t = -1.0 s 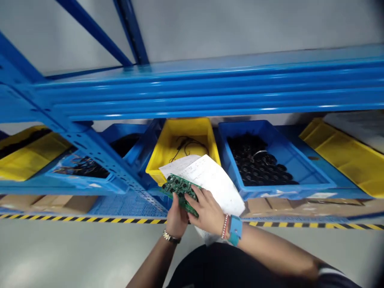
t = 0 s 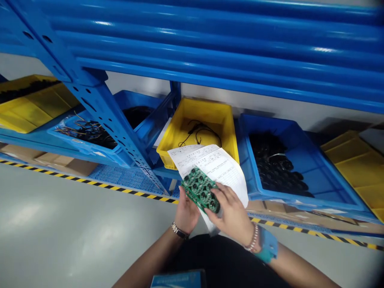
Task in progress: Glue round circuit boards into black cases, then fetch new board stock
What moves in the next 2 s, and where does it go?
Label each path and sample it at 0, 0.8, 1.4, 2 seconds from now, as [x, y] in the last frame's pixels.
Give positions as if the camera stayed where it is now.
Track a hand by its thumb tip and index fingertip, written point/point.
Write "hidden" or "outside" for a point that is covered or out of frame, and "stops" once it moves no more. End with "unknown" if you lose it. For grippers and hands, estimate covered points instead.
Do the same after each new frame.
green circuit board panels: [201, 190] [206, 184] [186, 194] [183, 193]
thick stack of printed forms: [213, 178] [209, 180] [210, 189] [214, 190]
left hand: [182, 186]/[198, 181] [180, 183]/[197, 178] [189, 191]/[190, 188] [186, 191]/[186, 188]
right hand: [209, 209]/[210, 190] [214, 194]/[217, 180] [231, 180]/[236, 175] [232, 176]/[234, 178]

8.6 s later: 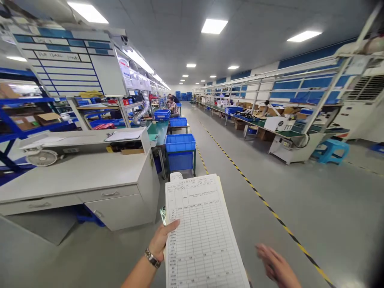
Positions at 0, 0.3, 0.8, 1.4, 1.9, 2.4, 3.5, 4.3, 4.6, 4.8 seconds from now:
green circuit board panels: [163, 214] [192, 174] [217, 142] [214, 130] [208, 123] [198, 120] [174, 123] [166, 121] [161, 121] [160, 122]
thick stack of printed forms: [201, 236] [214, 180] [230, 150] [224, 131] [226, 126] [208, 121] [173, 120] [156, 134] stops
white printed forms: hidden hidden hidden hidden [211, 131] [198, 129] [171, 135] [167, 132] [163, 133] [162, 131]
left hand: [180, 223]/[184, 214] [202, 175]/[204, 173] [223, 142]/[224, 143] [217, 128]/[217, 130] [208, 120]/[208, 121] [198, 119]/[197, 120] [173, 121]/[171, 122] [165, 119]/[163, 121] [160, 119]/[159, 121] [159, 120]/[158, 122]
right hand: [258, 236]/[252, 238] [226, 174]/[222, 177] [238, 145]/[235, 148] [229, 129]/[227, 132] [226, 125]/[227, 127] [209, 119]/[209, 121] [174, 118]/[174, 119] [159, 127]/[159, 128] [159, 123]/[161, 125] [160, 121]/[160, 123]

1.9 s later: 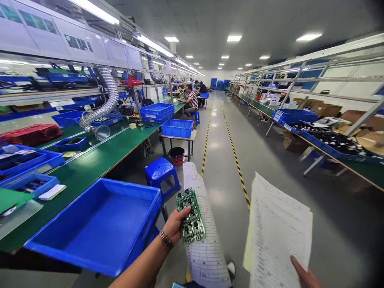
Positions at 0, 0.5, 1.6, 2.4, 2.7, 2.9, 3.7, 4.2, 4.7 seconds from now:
green circuit board panels: [190, 214] [175, 166] [116, 154] [110, 141] [109, 136] [111, 136] [109, 146] [114, 145] [113, 148]
thick stack of printed forms: [279, 236] [219, 159] [150, 131] [88, 167] stops
white printed forms: [204, 232] [183, 180] [116, 176] [121, 161] [122, 156] [126, 150] [120, 157] stops
left hand: [191, 206]/[192, 204] [176, 162]/[174, 163] [115, 149]/[108, 151] [107, 135]/[100, 140] [106, 132]/[103, 135] [110, 131]/[109, 134] [109, 141]/[106, 145] [113, 141]/[108, 144] [91, 155]/[85, 158]
right hand: [288, 259]/[285, 247] [224, 154]/[222, 157] [153, 127]/[153, 129] [111, 145]/[112, 147] [113, 137]/[116, 141] [121, 131]/[122, 134] [136, 128]/[137, 129] [131, 134]/[130, 134] [136, 135]/[135, 134]

